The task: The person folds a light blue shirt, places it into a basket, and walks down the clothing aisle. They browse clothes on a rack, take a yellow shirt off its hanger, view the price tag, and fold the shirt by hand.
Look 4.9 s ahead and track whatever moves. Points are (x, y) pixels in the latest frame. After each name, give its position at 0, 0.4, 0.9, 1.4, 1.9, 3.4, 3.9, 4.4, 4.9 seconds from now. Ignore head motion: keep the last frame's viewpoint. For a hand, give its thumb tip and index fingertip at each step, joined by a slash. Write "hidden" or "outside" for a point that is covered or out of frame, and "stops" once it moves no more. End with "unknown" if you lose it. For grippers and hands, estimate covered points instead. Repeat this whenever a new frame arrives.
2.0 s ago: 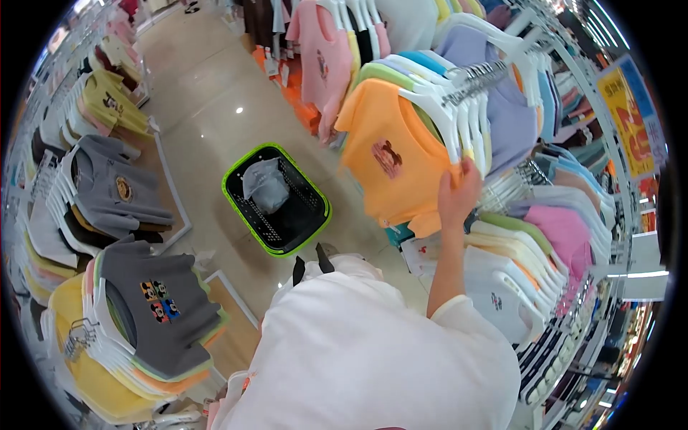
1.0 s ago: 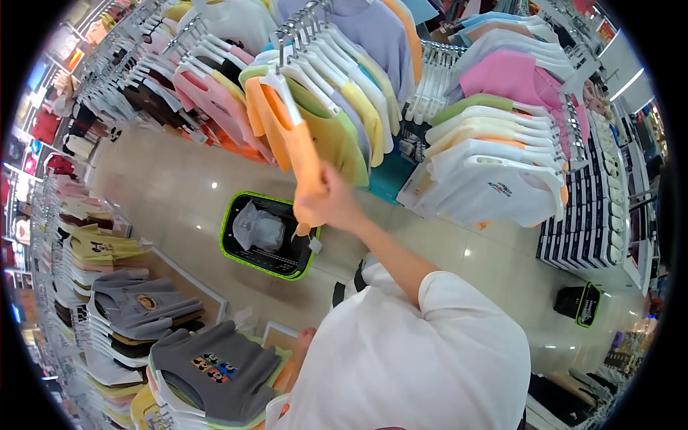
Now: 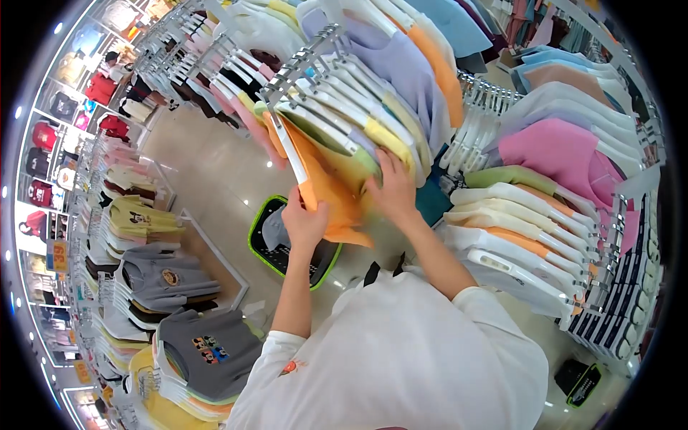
orange T-shirt on hanger: (320, 185) (310, 196) (310, 205) (303, 221) (299, 227) (297, 220) (299, 227) (303, 225) (303, 223)
light green T-shirt on hanger: (349, 161) (349, 159) (358, 172) (327, 213) (328, 199) (320, 225) (324, 230) (327, 228) (329, 223)
lavender T-shirt on hanger: (363, 143) (363, 143) (363, 143) (363, 143) (342, 152) (333, 208) (333, 211) (339, 212) (333, 205)
yellow printed T-shirt on hanger: (389, 142) (389, 142) (389, 142) (389, 142) (389, 142) (352, 155) (367, 153) (360, 160) (366, 170)
left hand: (320, 200)/(306, 186) (312, 211)/(298, 195) (315, 217)/(300, 192) (311, 175)/(304, 157) (304, 180)/(300, 161) (307, 169)/(312, 156) (306, 170)/(311, 157) (309, 169)/(315, 156) (311, 167)/(317, 157)
right hand: (371, 180)/(378, 153) (377, 164)/(386, 150) (376, 173)/(387, 158) (324, 230)/(326, 197) (367, 164)/(379, 146) (385, 163)/(387, 142) (410, 150)/(417, 134) (392, 167)/(401, 150) (403, 179)/(414, 161)

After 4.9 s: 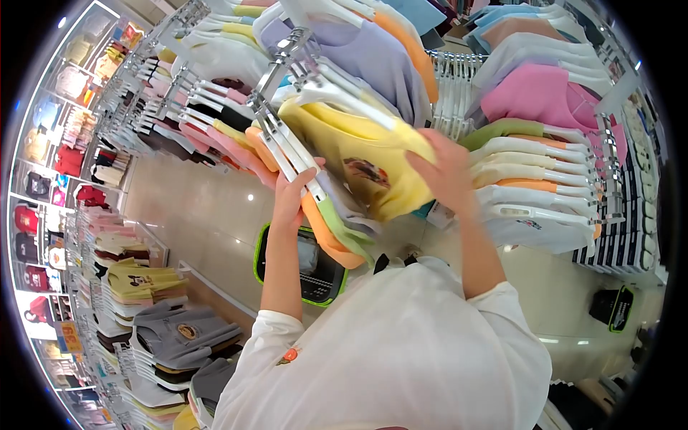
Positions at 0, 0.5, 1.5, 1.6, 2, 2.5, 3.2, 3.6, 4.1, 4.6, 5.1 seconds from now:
orange T-shirt on hanger: (320, 230) (310, 226) (307, 227) (307, 228) (310, 226) (320, 220) (350, 226) (318, 243) (317, 253) (323, 246) (319, 252)
light green T-shirt on hanger: (340, 228) (331, 227) (327, 228) (326, 229) (332, 226) (341, 221) (370, 215) (341, 238) (339, 244) (350, 239) (344, 244)
lavender T-shirt on hanger: (344, 204) (336, 191) (328, 194) (328, 195) (330, 197) (337, 195) hidden hidden hidden hidden hidden
yellow printed T-shirt on hanger: (363, 163) (448, 212) (418, 231) (418, 232) (387, 202) (340, 159) (314, 125) (355, 205) (349, 219) (354, 217) (350, 222)
cream printed T-shirt on hanger: hidden (340, 133) (340, 133) (340, 133) (340, 133) (340, 133) (331, 128) (337, 163) (344, 187) hidden hidden
white T-shirt with pink print: hidden (368, 138) (368, 138) (368, 138) (368, 138) (368, 138) (368, 138) (353, 120) (356, 125) (352, 177) (352, 173)
left hand: (314, 171)/(316, 160) (306, 177)/(309, 163) (306, 174)/(309, 161) (306, 175)/(309, 162) (310, 174)/(314, 161) (314, 171)/(318, 158) (371, 162)/(366, 140) (343, 179)/(334, 171) (338, 189)/(329, 180) (338, 183)/(351, 157) (333, 187)/(345, 162)
right hand: (412, 154)/(416, 135) (515, 249)/(520, 223) (491, 264)/(489, 239) (492, 260)/(491, 236) (430, 219)/(432, 197) (352, 169)/(357, 145) (335, 180)/(335, 156) (375, 155)/(381, 130) (391, 147)/(399, 121) (358, 195)/(351, 163) (398, 136)/(397, 113)

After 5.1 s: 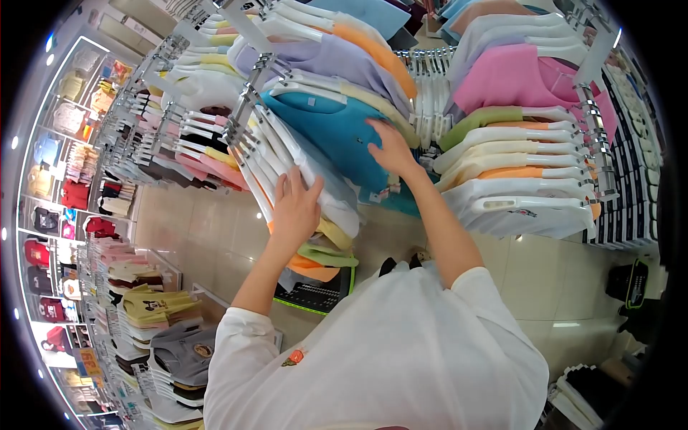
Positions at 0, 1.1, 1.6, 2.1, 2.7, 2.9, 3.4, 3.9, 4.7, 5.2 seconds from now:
orange T-shirt on hanger: (306, 264) (320, 250) (310, 254) (312, 249) (308, 251) (310, 246) (310, 256) (304, 259) (320, 253) (256, 191)
light green T-shirt on hanger: (329, 255) (338, 241) (330, 244) (333, 240) (329, 241) (334, 236) (332, 245) (318, 249) (332, 242) (224, 162)
yellow printed T-shirt on hanger: (333, 233) (346, 219) (343, 222) (343, 218) (341, 221) (344, 208) (326, 192) (313, 201) (320, 197) (333, 205)
cream printed T-shirt on hanger: hidden hidden (348, 205) (348, 204) (345, 202) (338, 188) (322, 153) (311, 145) (310, 139) (327, 154)
white T-shirt with pink print: (325, 188) (353, 200) (297, 149) (296, 146) (299, 138) (323, 134) (333, 137) (333, 137) (333, 137) hidden
teal T-shirt on hanger: (339, 140) (340, 172) (343, 176) (339, 161) (334, 145) (333, 140) (239, 119) stops
pale yellow T-shirt with dark logo: (378, 107) (378, 107) (347, 123) (322, 146) (348, 177) (351, 135) (363, 124) (363, 124) (363, 124) hidden
left hand: (314, 202)/(321, 177) (331, 174)/(341, 148) (319, 186)/(327, 168) (323, 180)/(341, 148) (321, 181)/(335, 149) (330, 172)/(322, 136) (321, 198)/(311, 181) (314, 201)/(302, 180) (325, 197)/(307, 171) (339, 196)/(313, 174)
right hand: (374, 144)/(370, 121) (347, 185)/(330, 163) (378, 137)/(376, 112) (339, 183)/(334, 158) (370, 136)/(376, 108) (338, 172)/(337, 151) (325, 191)/(317, 183) (334, 167)/(334, 137) (333, 151)/(333, 134) (339, 146)/(343, 128)

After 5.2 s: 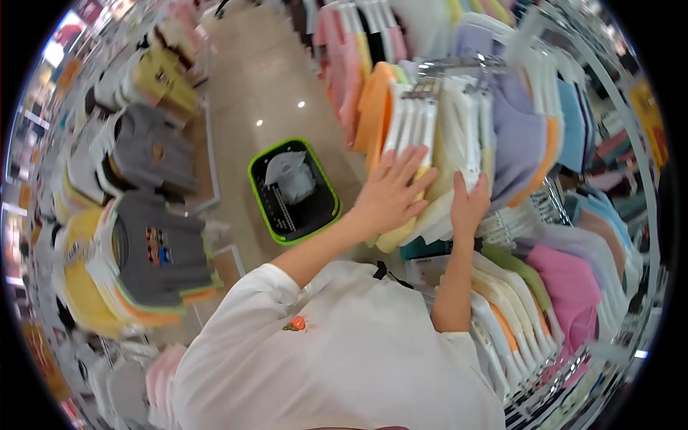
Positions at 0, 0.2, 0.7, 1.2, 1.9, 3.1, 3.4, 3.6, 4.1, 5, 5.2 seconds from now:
orange T-shirt on hanger: (374, 116) (362, 136) (362, 123) (369, 108) (370, 119) (357, 71) stops
light green T-shirt on hanger: (400, 75) (389, 73) (390, 69) (396, 70) (403, 187) (441, 187) stops
lavender T-shirt on hanger: (412, 73) (402, 70) (402, 67) (408, 175) (414, 187) hidden hidden hidden (448, 175) stops
yellow printed T-shirt on hanger: (414, 204) (416, 196) (414, 197) (434, 170) (458, 220) (377, 198) (377, 170) (375, 159) (378, 160) (380, 153) (377, 153)
cream printed T-shirt on hanger: (446, 167) (443, 152) (441, 145) (459, 147) stops
left hand: (424, 205)/(433, 171) (428, 209)/(435, 175) (407, 199)/(415, 168) (395, 199)/(400, 159) (397, 202)/(378, 148) (329, 181)/(348, 181) (318, 208)/(335, 212) (315, 238)/(324, 237) (317, 241)/(327, 239) (330, 253)/(336, 248) (335, 257)/(340, 251)
right hand: (460, 174)/(474, 168) (442, 178)/(454, 170) (431, 176)/(453, 160) (445, 176)/(456, 166) (503, 301)/(518, 288) (457, 244)/(469, 219) (436, 184)/(447, 164) (424, 194)/(443, 178) (402, 220)/(419, 212) (400, 212)/(412, 210) (398, 210)/(411, 207)

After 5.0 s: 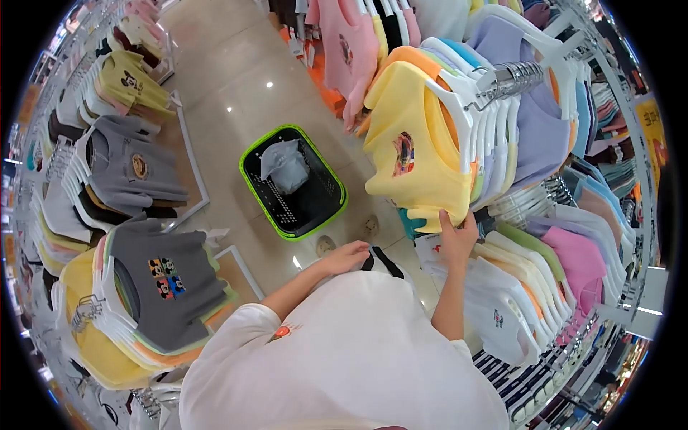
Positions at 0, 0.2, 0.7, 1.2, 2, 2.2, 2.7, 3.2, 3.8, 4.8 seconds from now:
orange T-shirt on hanger: (414, 62) (414, 62) (414, 62) (461, 184) (416, 190) (434, 210) (452, 217) (471, 221) (485, 225) (540, 202)
light green T-shirt on hanger: (478, 181) (478, 181) (478, 181) (469, 188) (452, 200) (470, 214) (483, 197) (486, 215) (487, 207) (516, 204)
lavender T-shirt on hanger: (488, 175) (488, 175) (488, 175) (495, 174) (477, 183) (481, 196) (492, 206) stops
yellow printed T-shirt on hanger: (417, 150) (416, 151) (417, 148) (431, 188) (417, 211) (433, 226) (432, 219) (437, 220) (430, 216) (443, 160)
cream printed T-shirt on hanger: (499, 148) (499, 148) (499, 148) (499, 148) (499, 148) (490, 181) (499, 195) (494, 159) (508, 170) (507, 265)
white T-shirt with pink print: hidden hidden hidden hidden (490, 161) (490, 161) (523, 170) (513, 161) stops
left hand: (367, 254)/(367, 246) (371, 257)/(372, 248) (426, 218)/(419, 178) (470, 164)/(455, 141) (458, 151)/(433, 109) (470, 164)/(453, 112) (471, 165)/(453, 125) (473, 165)/(458, 125) (467, 162)/(450, 121) (439, 118)/(433, 121)
right hand: (444, 211)/(453, 207) (444, 211)/(454, 205) (421, 216)/(441, 194) (490, 178)/(499, 167) (458, 192)/(470, 172) (474, 186)/(479, 172) (533, 187)/(539, 181) (490, 174)/(499, 163) (523, 174)/(531, 163) (510, 309)/(519, 302)

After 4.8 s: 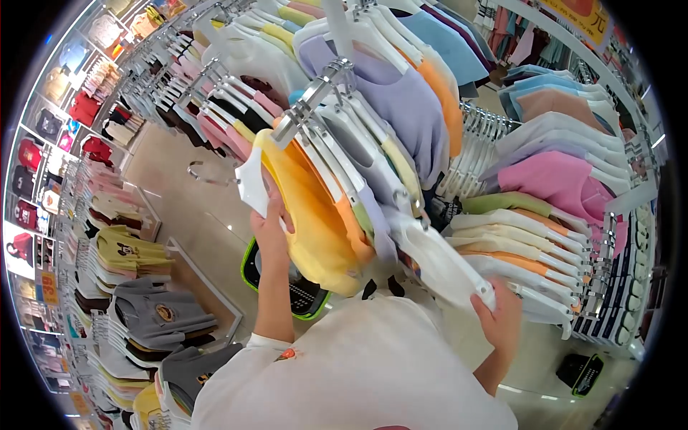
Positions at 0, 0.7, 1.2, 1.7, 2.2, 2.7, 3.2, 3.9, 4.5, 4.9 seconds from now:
yellow printed T-shirt on hanger: (306, 220) (236, 253) (243, 283) (276, 261) (305, 207) (305, 201) (294, 196) (293, 188) (300, 198) (327, 219)
cream printed T-shirt on hanger: (435, 263) (335, 292) (299, 213) (311, 210) (344, 219) stops
left hand: (275, 196)/(279, 198) (210, 256)/(211, 250) (232, 276)/(234, 267) (257, 260)/(268, 244) (329, 184)/(337, 189) (338, 206)/(344, 198) (322, 199)/(331, 189) (309, 191)/(326, 181) (318, 194)/(332, 186) (335, 204)/(335, 194)
right hand: (477, 299)/(486, 285) (386, 286)/(396, 266) (348, 218)/(359, 204) (360, 220)/(371, 197) (351, 256)/(359, 227) (360, 256)/(369, 234) (346, 255)/(349, 220) (347, 250)/(355, 220) (347, 250)/(355, 222) (370, 225)/(378, 204)

